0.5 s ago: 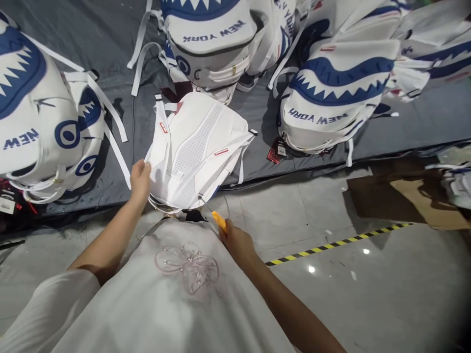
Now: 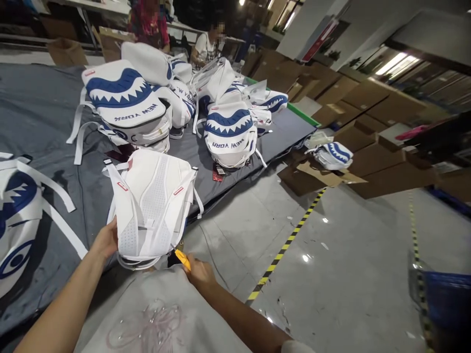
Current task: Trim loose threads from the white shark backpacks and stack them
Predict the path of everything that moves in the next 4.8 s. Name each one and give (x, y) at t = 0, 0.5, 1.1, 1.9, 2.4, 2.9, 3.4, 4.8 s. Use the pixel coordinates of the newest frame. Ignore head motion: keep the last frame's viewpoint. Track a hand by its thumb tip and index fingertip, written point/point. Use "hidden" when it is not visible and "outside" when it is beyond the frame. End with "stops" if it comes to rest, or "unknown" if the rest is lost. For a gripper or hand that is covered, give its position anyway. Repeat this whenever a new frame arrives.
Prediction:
orange air blow gun: (183, 260) (173, 249) (165, 233) (163, 223) (184, 238) (175, 267) (176, 264) (171, 261)
white shark backpack: (152, 206) (133, 205) (106, 204) (105, 203) (105, 201) (105, 198) (113, 196) (112, 197)
right hand: (185, 263)/(186, 261) (175, 259)/(178, 252) (167, 235)/(169, 230) (163, 228)/(168, 224) (184, 245)/(186, 243) (176, 274)/(178, 268) (174, 270)/(176, 264) (172, 269)/(172, 261)

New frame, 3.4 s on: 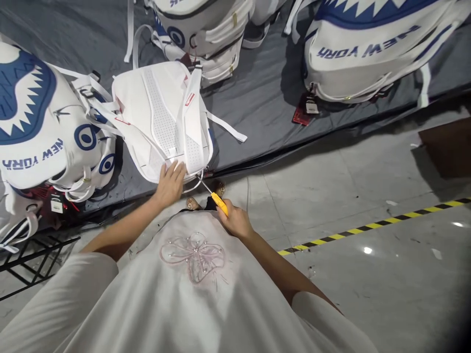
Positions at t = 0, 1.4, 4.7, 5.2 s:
left hand: (189, 188)/(189, 180) (173, 151)/(175, 144) unknown

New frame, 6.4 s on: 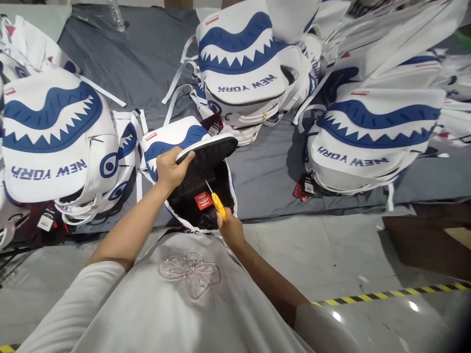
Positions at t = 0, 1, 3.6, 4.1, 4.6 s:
orange air blow gun: (219, 206) (213, 192) (298, 225) (315, 176) (335, 120)
white shark backpack: (190, 172) (195, 168) (198, 181) (206, 198) outside
left hand: (194, 152)/(180, 164) (199, 147)/(185, 159) (234, 180)/(242, 168) (178, 136)/(174, 137) unknown
right hand: (218, 214)/(220, 214) (208, 198)/(212, 198) (285, 230)/(282, 235) unknown

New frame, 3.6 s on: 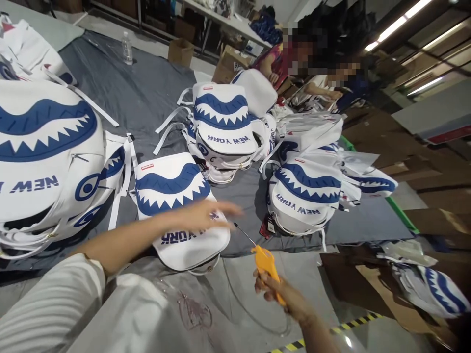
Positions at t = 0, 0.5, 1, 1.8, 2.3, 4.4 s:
orange air blow gun: (266, 268) (279, 225) (291, 185) (260, 248) (300, 296) (305, 260)
white shark backpack: (180, 211) (184, 227) (270, 78) (244, 111) stops
white shark backpack: (305, 191) (305, 191) (305, 191) (305, 191) (316, 195) (232, 232)
left hand: (223, 225)/(229, 213) (171, 169)/(166, 168) unknown

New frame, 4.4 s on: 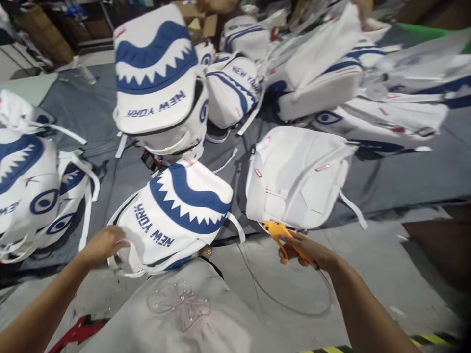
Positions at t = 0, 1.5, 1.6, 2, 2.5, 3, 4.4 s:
orange air blow gun: (278, 234) (146, 257) (146, 251) (100, 220) (92, 213) (72, 220) (131, 251)
white shark backpack: (175, 218) hidden (96, 218) (94, 219) (90, 219) (89, 219) (80, 221)
right hand: (272, 235)/(275, 239) (138, 265)/(150, 256) (137, 259)/(150, 253) (92, 221)/(107, 223) (91, 219)/(101, 221) (68, 228)/(85, 226) (126, 258)/(141, 251)

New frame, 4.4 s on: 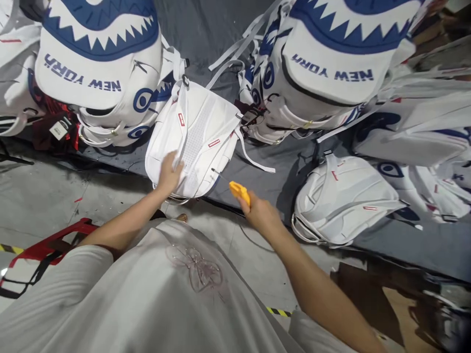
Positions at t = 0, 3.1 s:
left hand: (181, 163)/(179, 154) (196, 182)/(202, 174)

